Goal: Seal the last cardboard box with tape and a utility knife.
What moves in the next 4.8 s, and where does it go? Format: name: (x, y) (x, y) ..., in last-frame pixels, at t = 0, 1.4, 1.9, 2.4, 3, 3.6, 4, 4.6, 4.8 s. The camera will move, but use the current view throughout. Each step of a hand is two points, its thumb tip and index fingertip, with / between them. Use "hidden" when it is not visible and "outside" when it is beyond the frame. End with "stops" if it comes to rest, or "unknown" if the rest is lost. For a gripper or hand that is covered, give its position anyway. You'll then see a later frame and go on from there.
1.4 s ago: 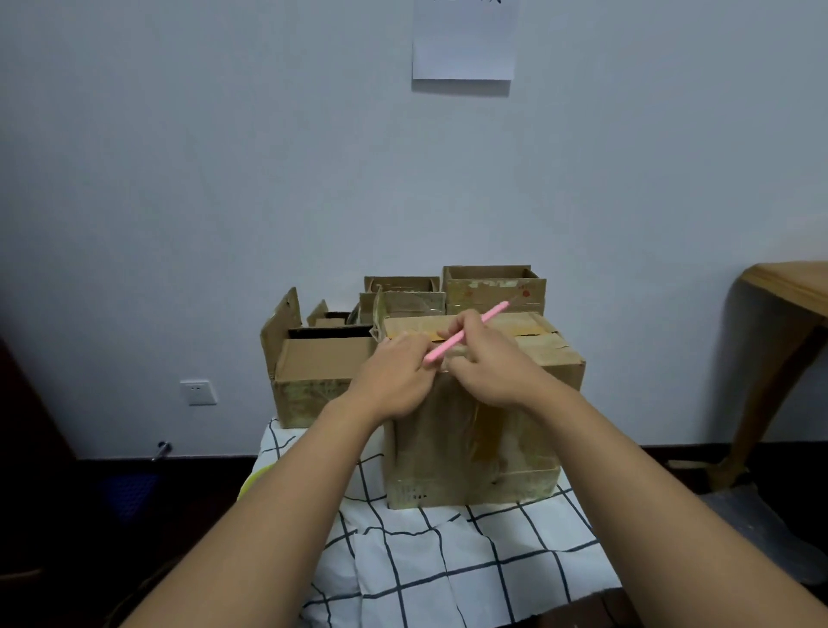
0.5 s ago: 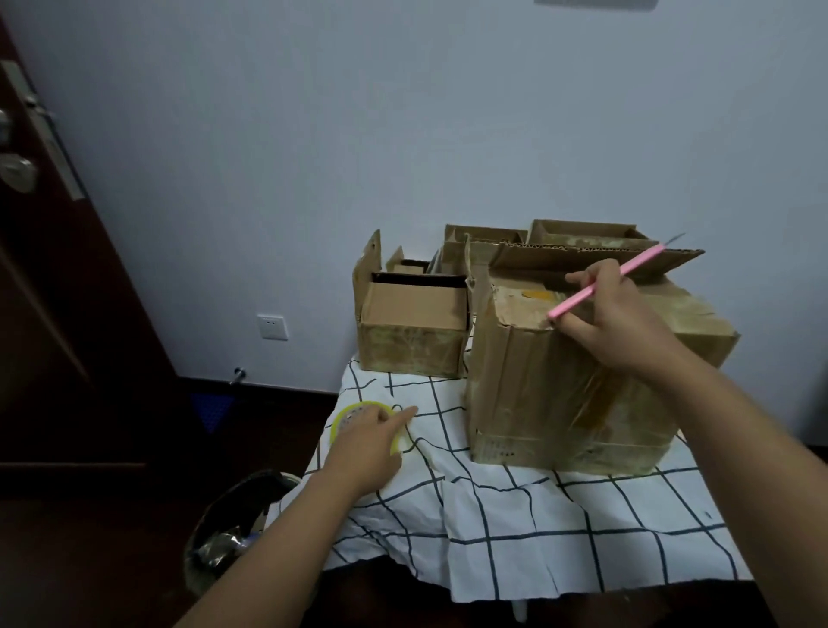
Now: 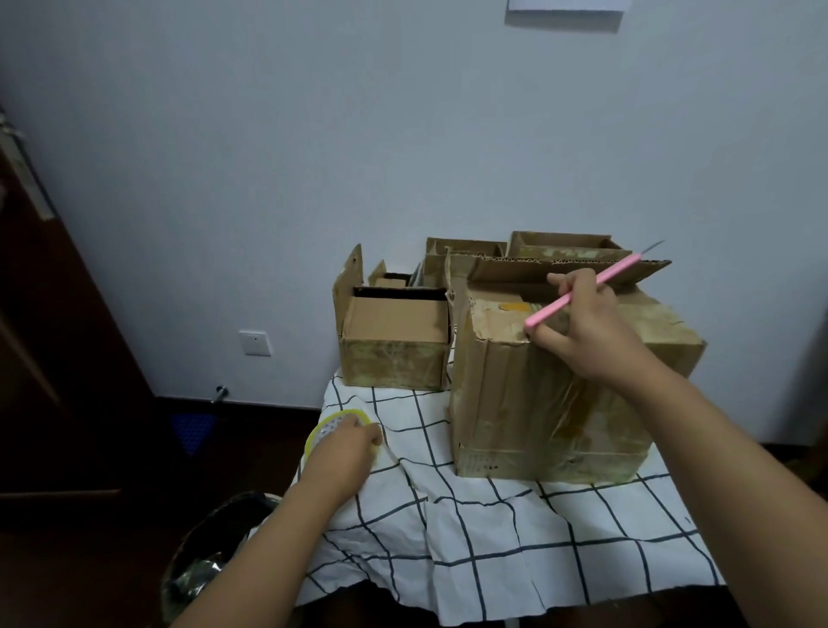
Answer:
yellow tape roll: (336, 434) (661, 174) (591, 236) (587, 238) (599, 214) (638, 251) (617, 259) (605, 264) (605, 264)
pink utility knife: (585, 289) (604, 288) (608, 258) (601, 255) (615, 247) (650, 242) (635, 249) (629, 250) (627, 251)
large cardboard box: (563, 382) (568, 385) (579, 382) (579, 378) (581, 379) (578, 382) stops
left hand: (366, 449)/(378, 437) (528, 202)/(538, 203) (492, 232)/(496, 233) (501, 235)/(504, 234) (480, 242)/(495, 244) (460, 255)/(478, 261) (462, 301)/(473, 299) (464, 321)/(475, 323) (464, 324)/(476, 328)
right hand: (522, 329)/(550, 297) (566, 305)/(580, 287) (565, 299)/(582, 259) (558, 293)/(582, 264) (572, 272)/(599, 249) (605, 262)/(630, 238) (597, 270)/(615, 242) (591, 272)/(611, 245) (588, 273)/(610, 246)

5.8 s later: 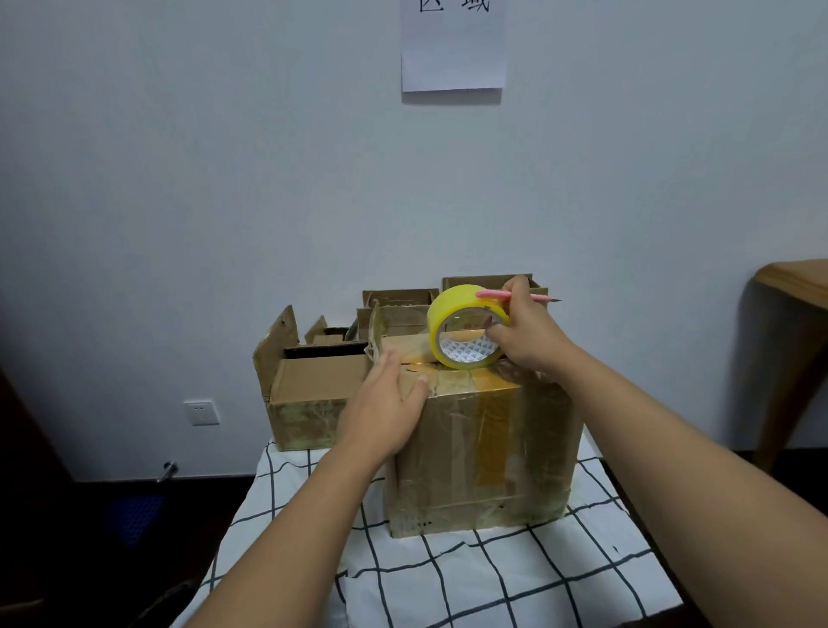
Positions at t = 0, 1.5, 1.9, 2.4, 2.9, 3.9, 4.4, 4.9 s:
yellow tape roll: (467, 326) (518, 321) (517, 321) (534, 321) (553, 318) (592, 317) (597, 320) (614, 345)
pink utility knife: (515, 297) (574, 307) (557, 301) (574, 301) (594, 302) (638, 322) (643, 316) (657, 346)
left hand: (422, 371)/(397, 336) (453, 373)/(449, 346) (510, 384)/(465, 340) (526, 394)/(489, 349) (545, 392)/(500, 337) (557, 399)/(518, 344) (587, 395)/(540, 342) (591, 394)/(566, 342)
right hand: (488, 325)/(496, 296) (529, 327)/(558, 304) (528, 329)/(554, 309) (547, 330)/(572, 311) (560, 325)/(587, 310) (586, 338)/(608, 330) (599, 336)/(621, 323) (612, 361)/(636, 352)

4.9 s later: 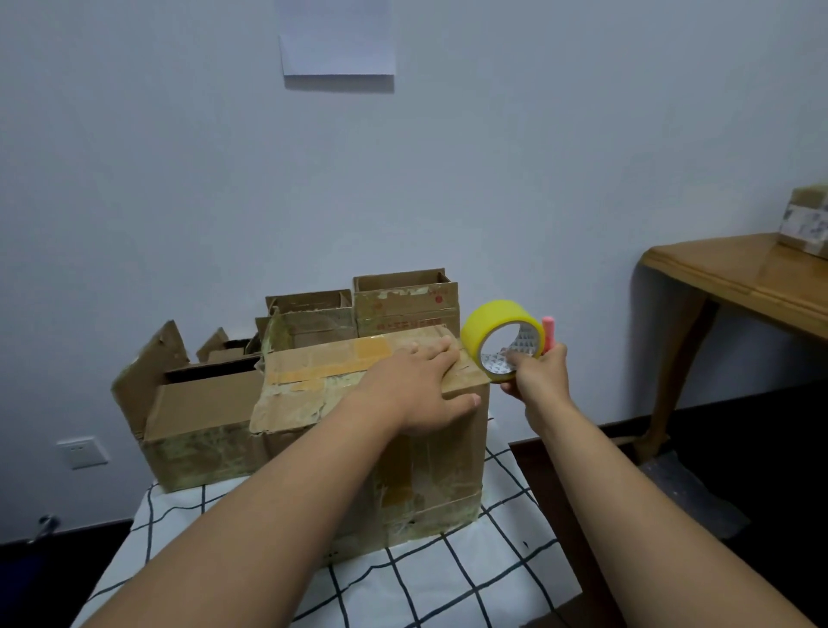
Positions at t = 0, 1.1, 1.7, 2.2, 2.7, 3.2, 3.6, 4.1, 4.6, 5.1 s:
yellow tape roll: (502, 341) (528, 407) (517, 412) stops
pink utility knife: (549, 335) (560, 404) (554, 415) (577, 344) (535, 334) (518, 328) (509, 330) (507, 328) (516, 327) (492, 344)
large cardboard box: (382, 440) (382, 443) (390, 437) (389, 438) (389, 430) (391, 425) (389, 428) (393, 425) (394, 425) (388, 428)
left hand: (481, 394)/(460, 340) (506, 393)/(477, 360) (506, 396)/(472, 370) (501, 392)/(480, 352) (502, 388)/(469, 335) (500, 391)/(469, 348) (499, 391)/(475, 345) (505, 393)/(474, 360) stops
right hand: (509, 354)/(530, 342) (537, 412)/(550, 406) (524, 412)/(540, 411) (580, 327)/(553, 340) (520, 329)/(512, 338) (496, 322)/(499, 330) (499, 329)/(493, 332) (495, 325)/(486, 330) (499, 324)/(497, 327) (478, 345)/(478, 354)

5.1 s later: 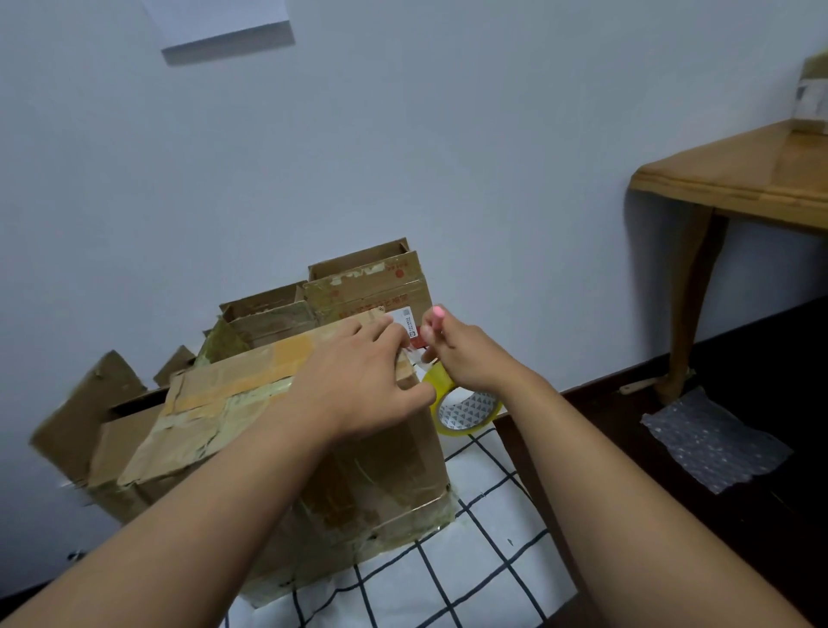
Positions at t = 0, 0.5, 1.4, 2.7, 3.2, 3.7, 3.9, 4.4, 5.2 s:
yellow tape roll: (463, 400) (463, 400) (474, 389) outside hidden hidden hidden hidden (57, 553)
pink utility knife: (437, 319) (444, 315) (502, 307) (213, 308) outside outside outside outside (86, 513)
large cardboard box: (304, 447) (310, 446) (319, 448) (338, 454) (343, 436) stops
left hand: (434, 382)/(408, 342) (432, 381)/(408, 340) (437, 379)/(421, 359) (52, 385)/(120, 388) outside outside outside outside (123, 351)/(122, 364)
right hand: (420, 323)/(423, 333) (425, 352)/(426, 323) (467, 328)/(479, 302) (168, 374)/(159, 324) outside outside outside outside outside/(77, 498)

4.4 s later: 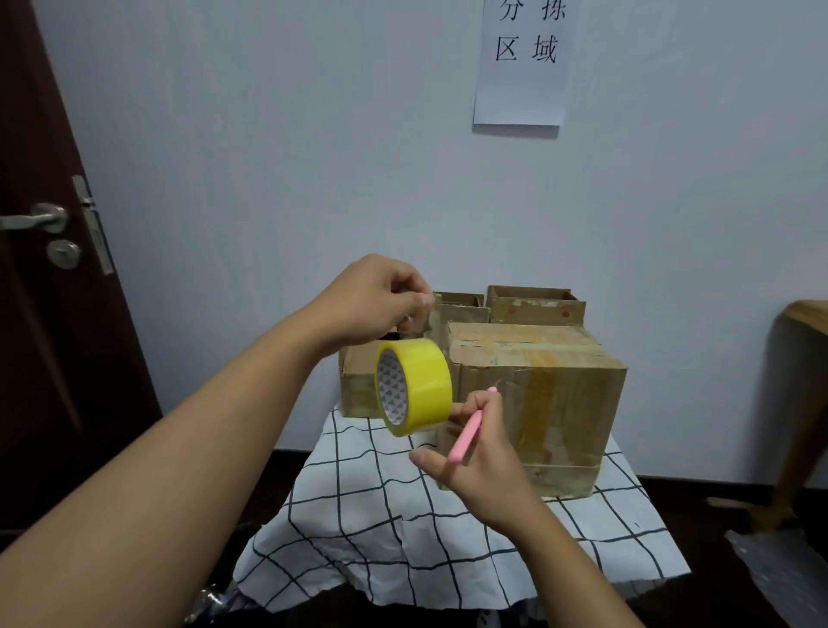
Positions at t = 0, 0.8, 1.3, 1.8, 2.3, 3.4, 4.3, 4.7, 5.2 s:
yellow tape roll: (413, 386) (489, 382) (479, 391) (487, 410) (480, 419) (469, 415) (466, 428) (465, 430) (464, 412)
pink utility knife: (472, 427) (517, 359) (511, 353) (514, 420) (515, 403) (514, 361) (510, 378) (510, 383) (505, 389)
left hand: (423, 299)/(427, 309) (456, 298)/(457, 304) (456, 314)/(454, 320) (472, 295)/(470, 301) (453, 277)/(455, 282) (460, 306)/(460, 311) (455, 319)/(458, 322) (453, 318)/(455, 321) (464, 309)/(466, 314)
right hand: (409, 454)/(456, 414) (469, 368)/(511, 351) (455, 367)/(499, 344) (453, 432)/(501, 409) (447, 422)/(496, 384) (472, 365)/(504, 353) (467, 381)/(498, 367) (467, 385)/(499, 376) (464, 393)/(494, 380)

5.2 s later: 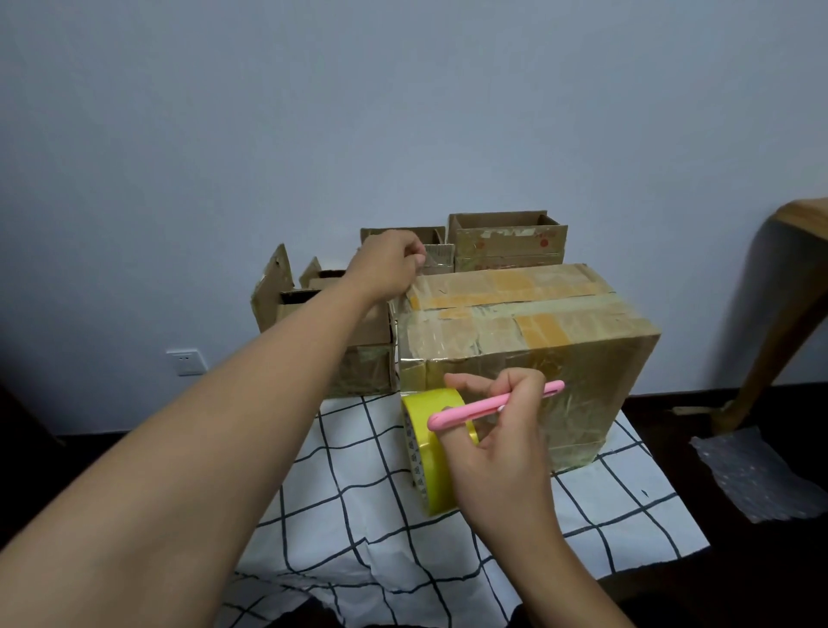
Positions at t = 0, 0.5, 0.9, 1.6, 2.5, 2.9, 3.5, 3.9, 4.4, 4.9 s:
yellow tape roll: (435, 449) (432, 439) (435, 440) (437, 442) (435, 443) (435, 471) (431, 487) stops
pink utility knife: (498, 404) (495, 403) (496, 405) (526, 419) (508, 365) (457, 357) (541, 318) (531, 398) (517, 393) (550, 383)
left hand: (420, 256)/(425, 262) (416, 268)/(413, 289) (400, 249)/(386, 257) (417, 391)/(409, 366) (425, 384)/(426, 380) (432, 397)/(430, 425) (435, 416)/(438, 419) (437, 407)/(443, 397) (436, 405)/(443, 401) (431, 410)/(440, 415)
right hand: (431, 412)/(479, 392) (429, 413)/(475, 394) (435, 412)/(480, 399) (491, 387)/(505, 403) (469, 346)/(462, 340) (430, 353)/(437, 347) (499, 306)/(468, 306) (481, 389)/(464, 386) (468, 382)/(456, 379) (503, 362)/(492, 368)

